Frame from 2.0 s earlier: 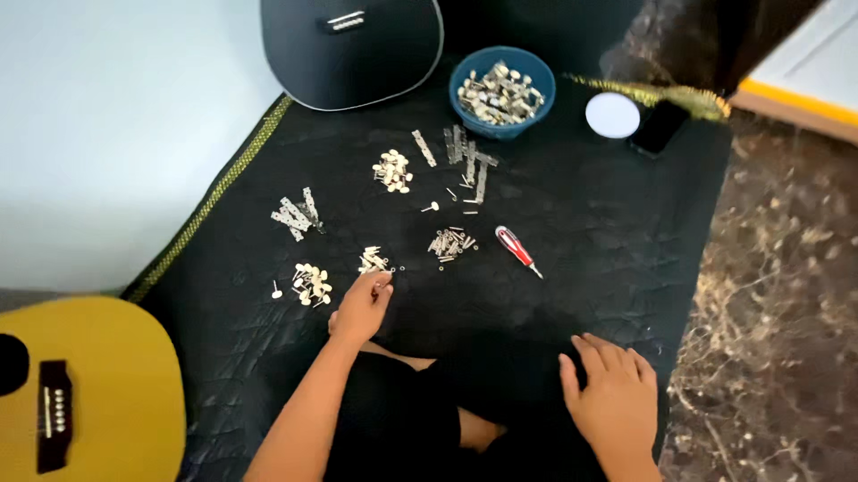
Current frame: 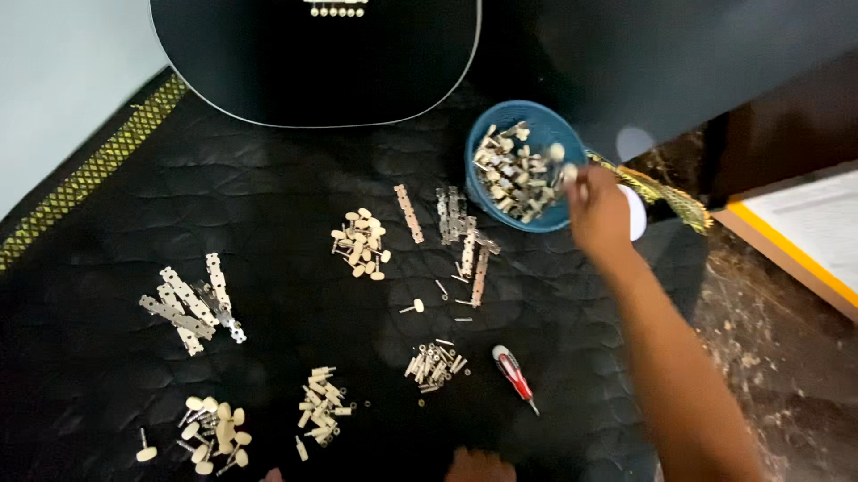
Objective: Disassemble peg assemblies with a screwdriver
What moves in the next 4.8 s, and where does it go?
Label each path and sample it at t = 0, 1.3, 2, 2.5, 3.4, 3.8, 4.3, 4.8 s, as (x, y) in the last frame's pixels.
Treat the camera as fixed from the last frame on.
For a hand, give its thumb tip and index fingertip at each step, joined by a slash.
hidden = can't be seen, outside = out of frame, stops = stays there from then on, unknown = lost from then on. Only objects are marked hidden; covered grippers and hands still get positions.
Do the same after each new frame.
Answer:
stars-and-stripes screwdriver: (513, 376) (504, 348) (505, 370) (488, 384) (485, 380) (483, 429) (464, 461) (465, 407)
three-peg guitar tuner assembly: (563, 171) (477, 386) (469, 357) (467, 354) (466, 354) (469, 415) (436, 461) (430, 432)
cream-headed tuning peg: hidden (483, 360) (482, 344) (483, 346) (473, 343) hidden hidden hidden
right hand: (569, 191)/(575, 185) (517, 367)/(527, 344) (527, 403)/(534, 368) (510, 415)/(514, 382) (508, 411)/(507, 376) outside/(519, 446) outside (493, 452)/(501, 432)

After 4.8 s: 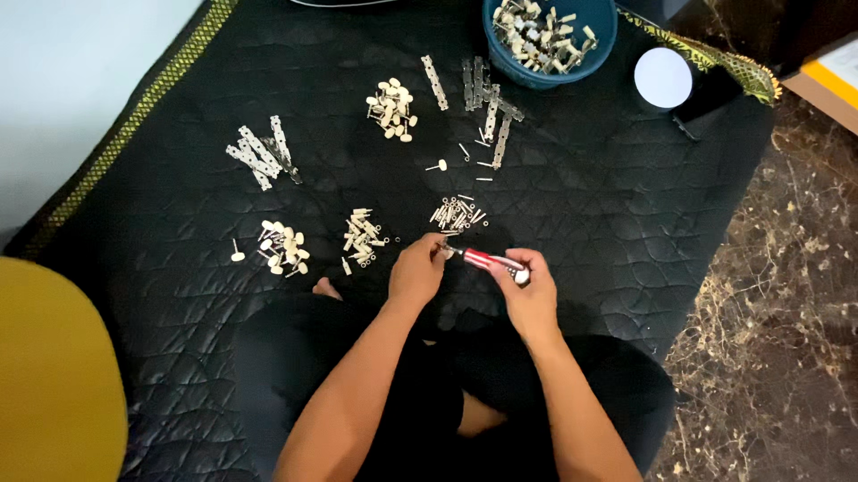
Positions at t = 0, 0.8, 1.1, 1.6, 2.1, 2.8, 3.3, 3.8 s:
right hand: (496, 265)/(505, 254) (505, 262)/(518, 237) (502, 264)/(506, 243) (504, 262)/(502, 249) (501, 262)/(502, 249) (501, 263)/(506, 244) (498, 271)/(497, 251) (508, 261)/(504, 248)

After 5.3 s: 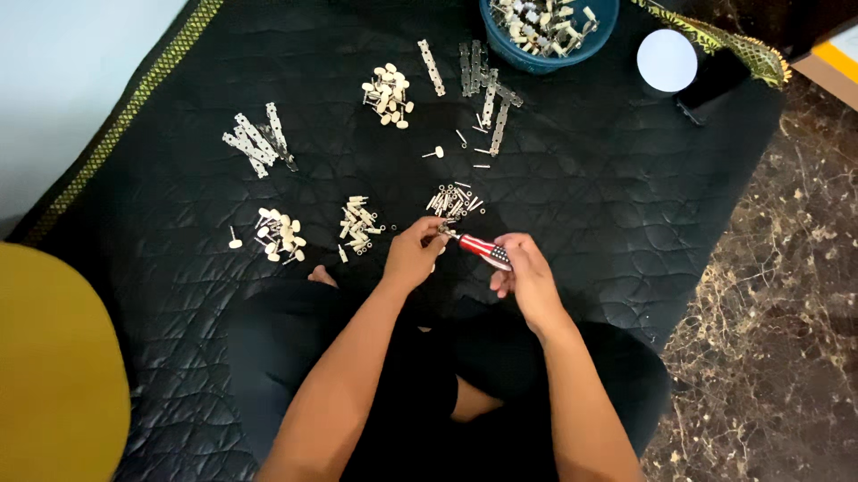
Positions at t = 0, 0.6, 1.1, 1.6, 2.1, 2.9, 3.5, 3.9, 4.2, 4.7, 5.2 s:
stars-and-stripes screwdriver: (480, 248) (473, 257) (480, 256) (477, 260) (473, 259) (502, 248) (509, 250) stops
three-peg guitar tuner assembly: (440, 241) (441, 240) (443, 239) (445, 239) (441, 243) (437, 260) (395, 156) (358, 126) (352, 121) (291, 103) (419, 151)
cream-headed tuning peg: hidden (452, 227) (452, 227) (453, 228) (450, 228) (449, 248) (399, 133) (361, 102) (355, 97) (278, 81) (430, 133)
left hand: (443, 239)/(444, 224) (440, 237)/(444, 221) (439, 238)/(443, 222) (439, 241)/(442, 226) (439, 241)/(441, 226) (436, 242)/(446, 229) (380, 126)/(387, 109) (340, 100)/(343, 80) (333, 96)/(334, 75) (263, 89)/(253, 72) (407, 119)/(407, 103)
right hand: (502, 252)/(498, 244) (482, 263)/(478, 251) (473, 273)/(483, 246) (472, 278)/(484, 254) (474, 271)/(477, 253) (501, 261)/(506, 245) (459, 260)/(489, 224) (423, 232)/(464, 186) (414, 209)/(439, 171) (427, 155)/(424, 144) (438, 140)/(443, 117)

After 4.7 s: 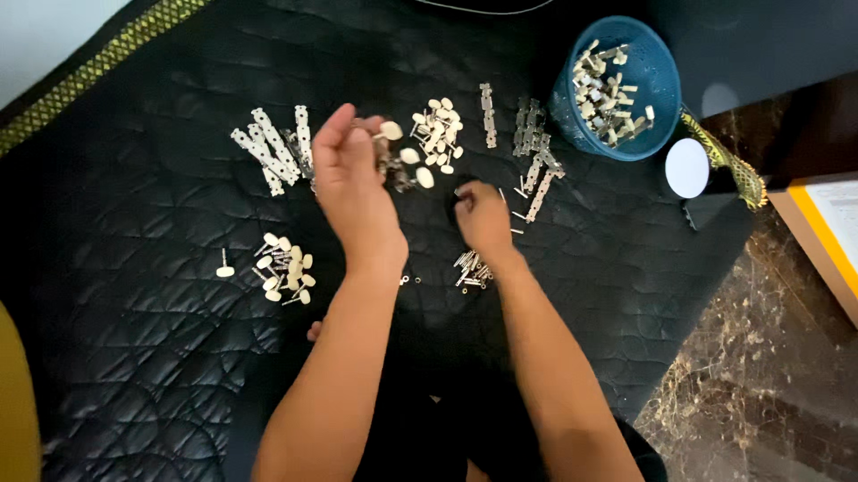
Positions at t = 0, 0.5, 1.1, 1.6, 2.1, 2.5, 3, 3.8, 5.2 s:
stars-and-stripes screwdriver: (540, 331) (540, 331) (540, 331) (540, 331) (540, 331) (551, 319) (621, 326) (535, 329) (574, 325)
three-peg guitar tuner assembly: (395, 161) (512, 240) (498, 239) (389, 169) (441, 172) (499, 228) (505, 232) (508, 223) (527, 259)
cream-headed tuning peg: (387, 131) (530, 225) (539, 248) (455, 221) hidden hidden hidden hidden hidden
left hand: (367, 137)/(356, 110) (517, 209)/(515, 186) (497, 233)/(509, 209) (373, 151)/(351, 122) (419, 149)/(433, 149) (498, 221)/(504, 209) (506, 246)/(504, 226) (507, 234)/(508, 215) (520, 269)/(531, 251)
right hand: (463, 204)/(463, 191) (535, 233)/(542, 207) (538, 257)/(544, 250) (462, 223)/(461, 218) (516, 322)/(539, 304) (538, 337)/(546, 326) (584, 339)/(588, 329) (540, 349)/(538, 338) (551, 328)/(557, 306)

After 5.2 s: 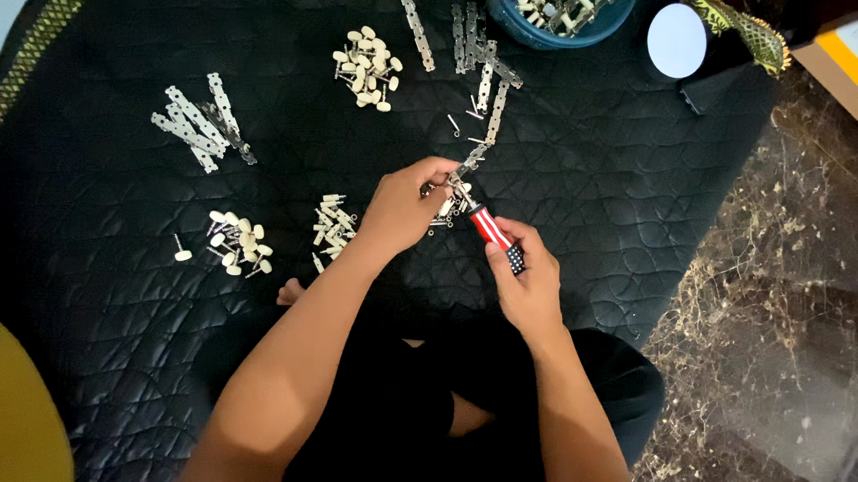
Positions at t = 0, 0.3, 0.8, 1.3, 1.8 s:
stars-and-stripes screwdriver: (492, 234) (492, 232) (499, 239) (503, 237) (513, 226)
right hand: (492, 246)/(498, 222) (491, 247)/(501, 222) (494, 252)/(499, 224) (517, 240)/(504, 216) (531, 239)/(530, 213)

